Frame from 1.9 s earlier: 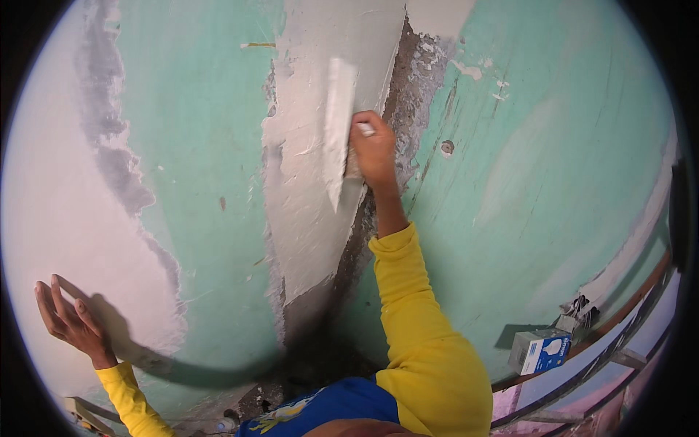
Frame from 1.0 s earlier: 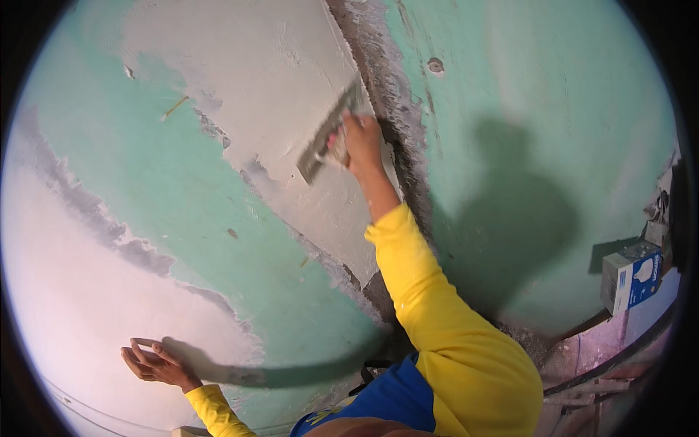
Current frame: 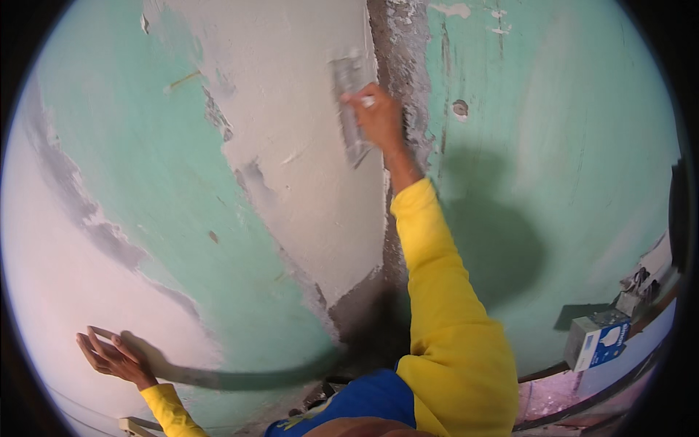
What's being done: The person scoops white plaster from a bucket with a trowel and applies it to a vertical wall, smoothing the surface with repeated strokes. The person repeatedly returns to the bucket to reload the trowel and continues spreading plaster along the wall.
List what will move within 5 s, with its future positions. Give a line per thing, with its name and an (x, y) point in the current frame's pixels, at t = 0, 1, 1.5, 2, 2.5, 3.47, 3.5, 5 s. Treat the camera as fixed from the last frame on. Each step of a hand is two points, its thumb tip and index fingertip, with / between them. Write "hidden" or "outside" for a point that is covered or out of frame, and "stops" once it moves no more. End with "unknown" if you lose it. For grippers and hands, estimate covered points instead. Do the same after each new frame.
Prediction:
rectangular metal plastering trowel: (352, 109) (372, 186) (354, 255) (338, 122) (371, 114) (343, 181) (340, 169) (334, 266)
right hand: (342, 102)/(356, 104) (371, 187)/(379, 184) (365, 244)/(364, 248) (351, 98)/(350, 106) (369, 94)/(372, 99) (360, 170)/(357, 173) (359, 157)/(356, 160) (338, 259)/(346, 261)

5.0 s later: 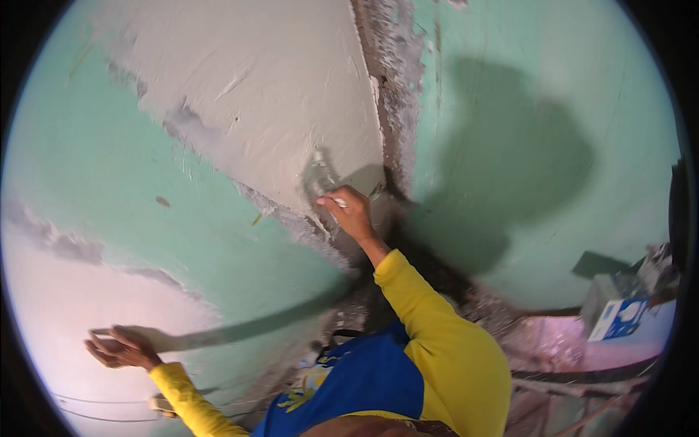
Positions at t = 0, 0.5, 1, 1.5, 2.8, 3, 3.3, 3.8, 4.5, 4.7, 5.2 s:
rectangular metal plastering trowel: (324, 194) (319, 107) (271, 104) (361, 177) (345, 131) (348, 104) (368, 201) (403, 230) (291, 117) (300, 98) (321, 95)
left hand: (108, 327)/(87, 329) (110, 328)/(87, 327) (110, 332)/(88, 329) (110, 331)/(88, 327) (112, 328)/(91, 327) (110, 331)/(89, 333) (229, 187)/(207, 143) (262, 133)/(253, 85) (144, 318)/(125, 314) (122, 341)/(106, 341) (123, 331)/(104, 329)
right hand: (328, 186)/(339, 188) (339, 87)/(339, 92) (286, 99)/(288, 90) (362, 168)/(366, 170) (357, 113)/(355, 120) (361, 96)/(358, 95) (380, 186)/(380, 187) (413, 221)/(412, 225) (295, 122)/(295, 102) (304, 106)/(305, 81) (319, 105)/(321, 82)

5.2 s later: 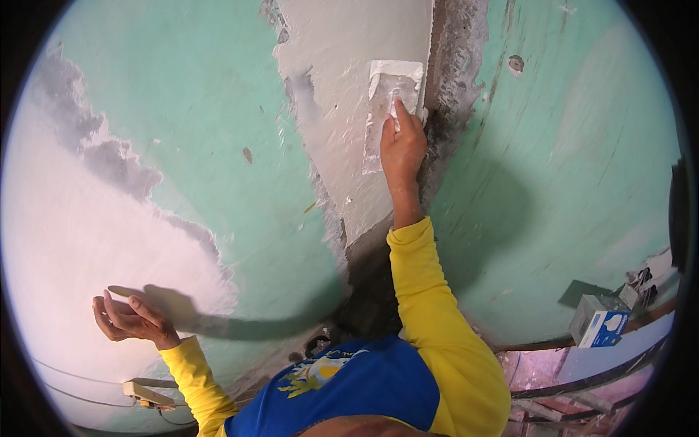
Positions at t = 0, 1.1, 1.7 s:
rectangular metal plastering trowel: (393, 114) (440, 231) (457, 368)
left hand: (127, 299)/(101, 292) (130, 314)/(110, 293) (350, 330)/(343, 330)
right hand: (389, 121)/(396, 102) (443, 238)/(438, 226) (456, 370)/(457, 363)

